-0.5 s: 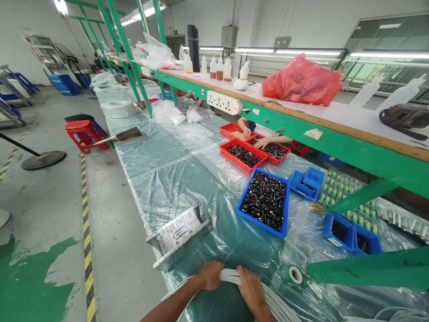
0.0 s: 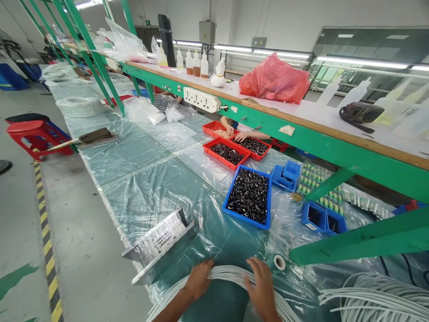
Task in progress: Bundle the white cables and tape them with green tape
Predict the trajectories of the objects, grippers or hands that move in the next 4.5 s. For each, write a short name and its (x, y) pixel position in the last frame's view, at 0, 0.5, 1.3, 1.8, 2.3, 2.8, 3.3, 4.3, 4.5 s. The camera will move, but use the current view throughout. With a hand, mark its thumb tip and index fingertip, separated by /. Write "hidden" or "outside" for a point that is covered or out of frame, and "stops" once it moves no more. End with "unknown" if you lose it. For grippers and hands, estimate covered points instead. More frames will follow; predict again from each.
green tape roll: (277, 262) (267, 267) hidden hidden (259, 302) (254, 305) (245, 292) (232, 274) (231, 279)
coiled white cable bundle: (228, 274) (237, 274) (237, 274) (237, 274) (237, 274) (237, 274) (237, 274) (222, 272) (221, 274)
left hand: (207, 276)/(214, 268) (231, 262)/(232, 262) (236, 260)/(233, 271) (239, 261)/(238, 265) (242, 260)/(241, 259) (244, 245)/(245, 247) (239, 262)/(240, 253) (214, 281)/(227, 263) (213, 282)/(230, 256)
right hand: (245, 272)/(246, 260) (267, 262)/(276, 253) unknown

